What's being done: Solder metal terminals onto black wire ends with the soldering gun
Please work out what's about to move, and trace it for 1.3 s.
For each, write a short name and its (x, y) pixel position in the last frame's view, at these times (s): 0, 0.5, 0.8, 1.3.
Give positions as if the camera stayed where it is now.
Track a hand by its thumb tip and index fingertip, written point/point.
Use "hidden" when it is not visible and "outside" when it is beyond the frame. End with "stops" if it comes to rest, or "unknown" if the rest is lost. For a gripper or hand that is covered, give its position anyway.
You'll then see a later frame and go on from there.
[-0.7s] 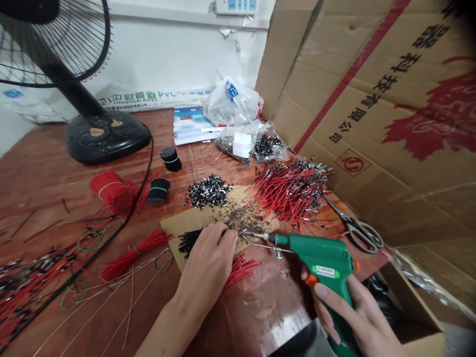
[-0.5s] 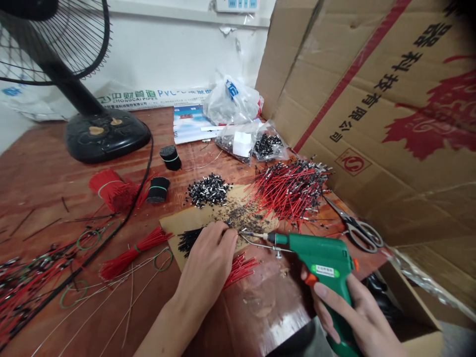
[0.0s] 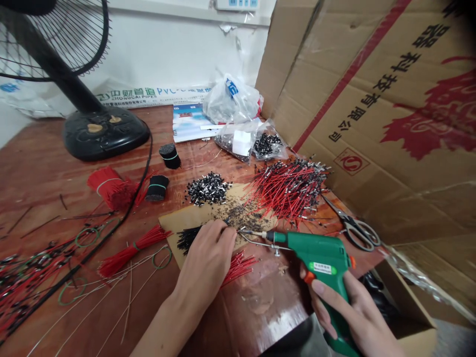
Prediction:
green soldering gun: (321, 260) (320, 259) (322, 259) (336, 260)
right hand: (317, 283)/(317, 288) (316, 282)/(316, 287) (317, 281)/(315, 284) (326, 278)/(318, 273)

